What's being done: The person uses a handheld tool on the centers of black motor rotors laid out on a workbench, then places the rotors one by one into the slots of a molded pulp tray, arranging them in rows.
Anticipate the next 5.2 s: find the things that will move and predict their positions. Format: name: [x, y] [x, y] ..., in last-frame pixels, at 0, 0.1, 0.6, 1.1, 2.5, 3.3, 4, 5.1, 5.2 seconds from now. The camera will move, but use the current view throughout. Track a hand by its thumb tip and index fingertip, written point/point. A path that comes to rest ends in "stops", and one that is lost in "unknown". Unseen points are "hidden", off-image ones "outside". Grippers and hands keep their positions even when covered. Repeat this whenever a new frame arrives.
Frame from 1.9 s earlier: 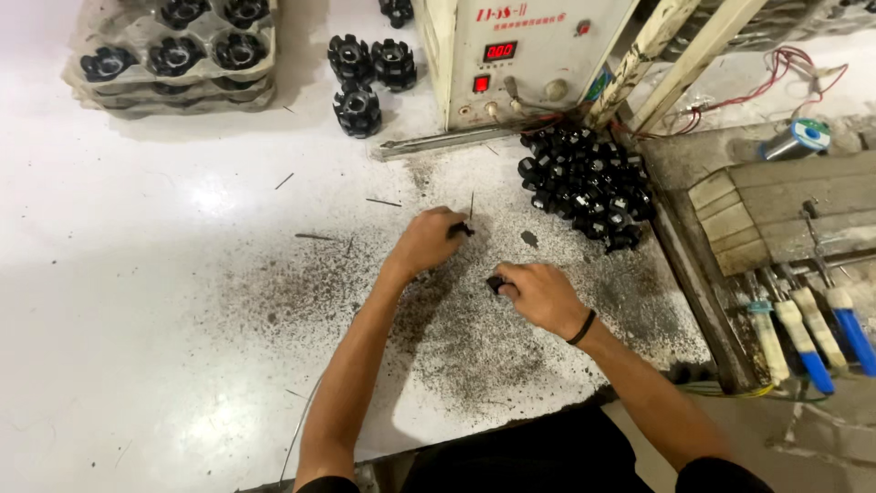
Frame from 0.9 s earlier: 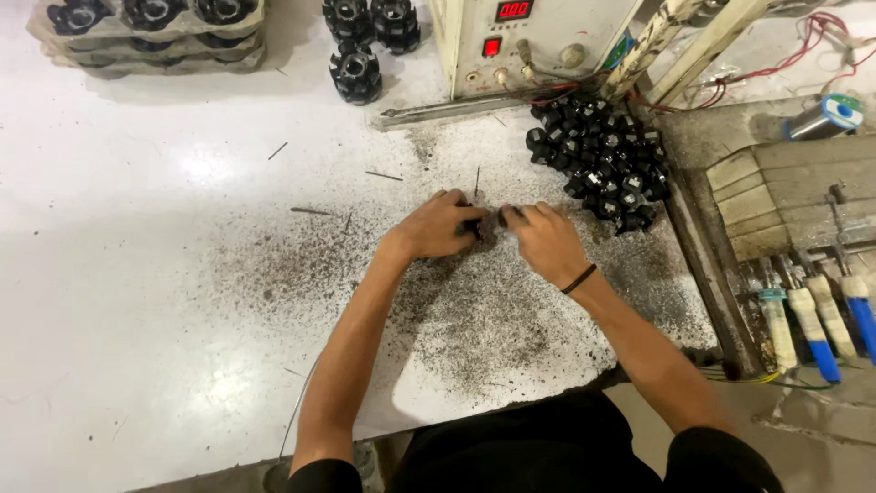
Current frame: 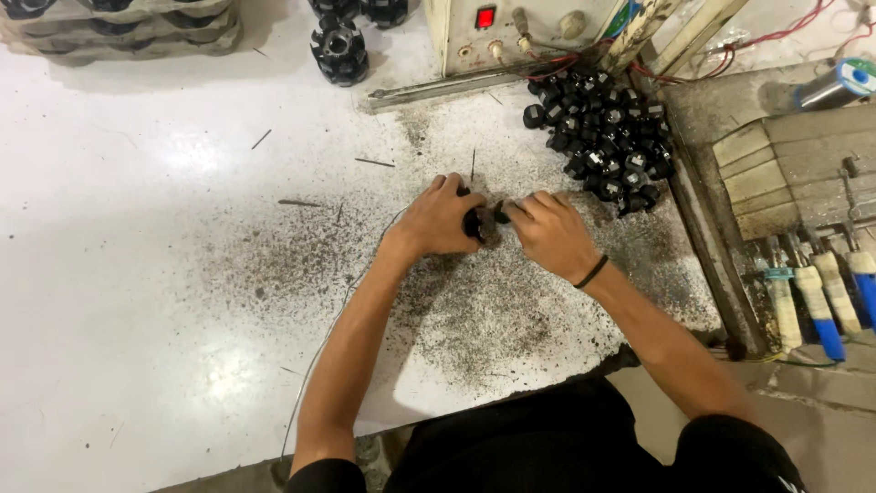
small black coil bobbin: [502, 211] [504, 227] [476, 241] [475, 241] [479, 252] stops
small black coil bobbin: hidden hidden [533, 117] [487, 282] [479, 265] [484, 271] stops
small black coil bobbin: hidden hidden hidden hidden [531, 221] [489, 307] hidden [493, 309] [493, 309]
small black coil bobbin: hidden hidden hidden hidden hidden [550, 146] [495, 312] hidden hidden
left hand: [474, 250]/[484, 205] [474, 249]/[487, 203] [473, 254]/[483, 193] [468, 262]/[474, 201] [470, 281]/[480, 193] [477, 305]/[479, 293] [485, 303]/[485, 292] [490, 338]/[493, 325] [489, 336]/[493, 325]
right hand: [517, 224]/[509, 215] [513, 236]/[508, 230] [521, 133]/[526, 112] [504, 284]/[496, 269] [529, 225]/[531, 216] [544, 167]/[531, 150] [512, 291]/[512, 282] [507, 359]/[511, 355] [520, 314]/[526, 309]

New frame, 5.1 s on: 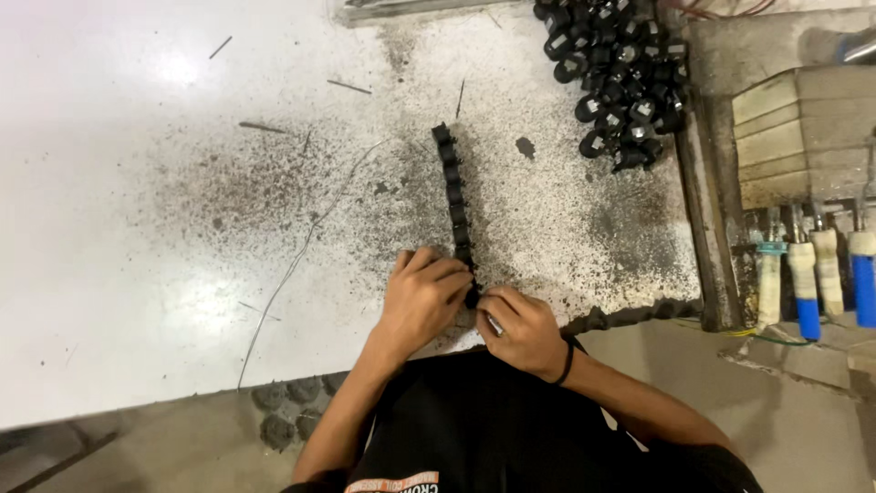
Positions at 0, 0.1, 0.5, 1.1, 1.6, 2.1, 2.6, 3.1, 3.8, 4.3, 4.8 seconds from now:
small black coil bobbin: hidden hidden [535, 165] [470, 128] [473, 132] hidden hidden hidden hidden hidden hidden
small black coil bobbin: hidden hidden hidden [543, 95] [478, 153] hidden hidden hidden hidden hidden hidden
small black coil bobbin: hidden hidden hidden hidden hidden [534, 149] [481, 172] hidden hidden hidden hidden
small black coil bobbin: hidden hidden hidden hidden hidden [578, 88] [580, 85] [487, 192] hidden hidden hidden
small black coil bobbin: hidden hidden hidden hidden hidden hidden hidden hidden hidden [518, 240] [491, 229]
left hand: [464, 290]/[468, 277] [463, 287]/[468, 277] [472, 309]/[475, 295] [444, 132]/[450, 118] [470, 136]/[481, 120] [475, 159]/[491, 131] [479, 171]/[494, 135] [476, 182]/[494, 141] [479, 201]/[494, 136] [484, 229]/[512, 130] [483, 221]/[507, 132]
right hand: [480, 312]/[484, 308] [498, 267]/[505, 263] [544, 174]/[546, 161] [552, 110]/[541, 95] [541, 133]/[538, 118] [553, 164]/[541, 152] [577, 105]/[577, 92] [516, 181]/[521, 183] [512, 185]/[517, 186] [525, 238]/[531, 238] [495, 241]/[506, 241]

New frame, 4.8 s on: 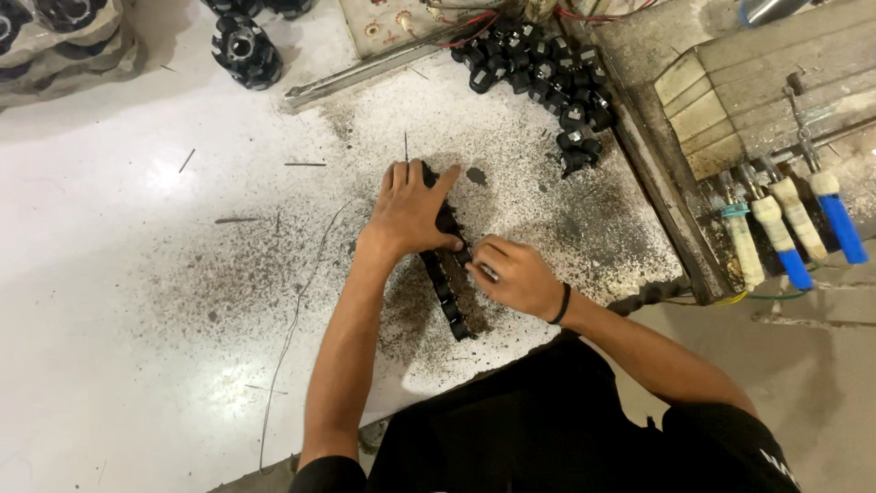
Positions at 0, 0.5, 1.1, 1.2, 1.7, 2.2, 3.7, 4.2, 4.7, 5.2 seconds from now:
small black coil bobbin: hidden [514, 239] [471, 275] [473, 277] hidden hidden hidden hidden hidden [468, 278]
small black coil bobbin: hidden hidden [551, 146] [549, 152] [472, 312] [473, 297] [477, 295] [477, 294] [476, 296] hidden
small black coil bobbin: hidden hidden hidden hidden [584, 155] [584, 155] [584, 155] [584, 155] [584, 155] [563, 183]
left hand: [456, 250]/[455, 165] [465, 271]/[461, 162] [457, 270]/[448, 168] [459, 267]/[443, 188] [465, 287]/[466, 280] [459, 267]/[461, 259] [460, 268]/[464, 261] [462, 269]/[464, 260] [462, 267]/[463, 262] [477, 308]/[474, 296]
right hand: [471, 266]/[481, 264] [517, 244]/[516, 237] [543, 154]/[568, 144] [539, 161]/[562, 147] [494, 323]/[488, 310] [484, 270]/[485, 264] [486, 274]/[491, 266] [486, 271]/[489, 263] [495, 260]/[496, 258] [568, 193]/[567, 166]

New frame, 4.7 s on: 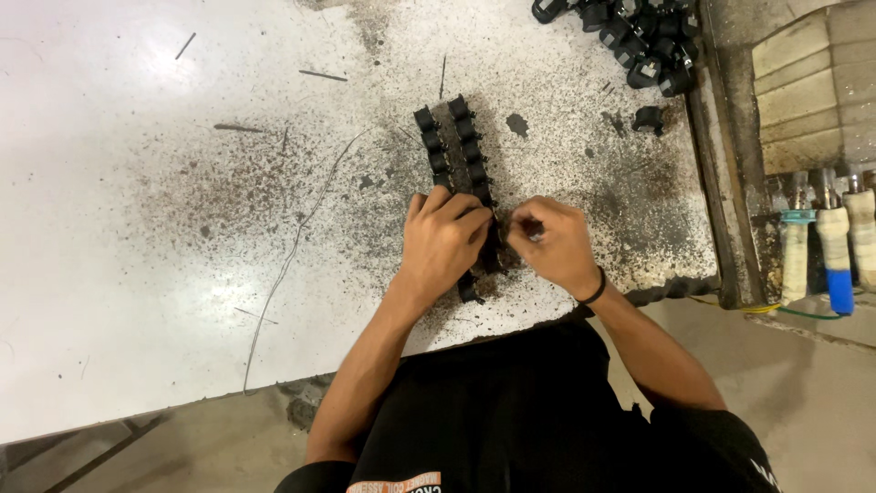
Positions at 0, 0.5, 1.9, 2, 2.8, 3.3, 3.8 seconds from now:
small black coil bobbin: [647, 119] [615, 148] [506, 278] [504, 277] [503, 284] stops
small black coil bobbin: hidden hidden [632, 81] [629, 87] [492, 80] [493, 104] hidden
small black coil bobbin: hidden hidden hidden hidden outside [498, 118] [499, 114]
left hand: [483, 224]/[485, 218] [491, 270]/[490, 258] [500, 293]/[508, 274] [502, 288]/[507, 269] [462, 97]/[475, 68] [490, 100]/[506, 86] [493, 104]/[510, 66]
right hand: [519, 221]/[521, 219] [615, 160]/[623, 129] [630, 91]/[645, 77] [624, 93]/[642, 78] [539, 34]/outside [506, 133]/[509, 122] [556, 62]/[544, 54]

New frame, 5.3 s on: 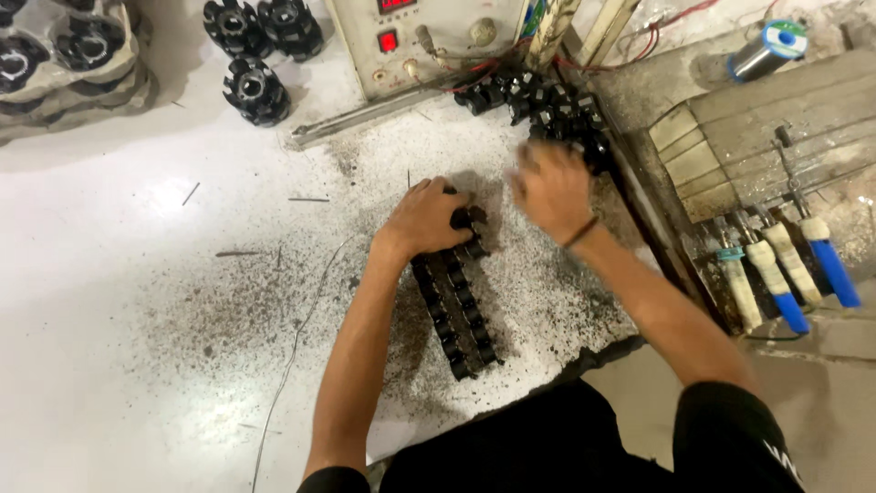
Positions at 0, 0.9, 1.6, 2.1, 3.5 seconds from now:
small black coil bobbin: hidden hidden [534, 244] hidden [486, 284]
small black coil bobbin: hidden hidden hidden [516, 258] [489, 303]
left hand: [467, 237]/[473, 196] [480, 266]/[477, 185] [479, 286]/[477, 192] [478, 275]/[477, 268] [484, 294]/[486, 286]
right hand: [504, 180]/[515, 170] [560, 208]/[548, 200] [553, 252]/[537, 235] [543, 272]/[529, 251] [591, 189]/[589, 163]

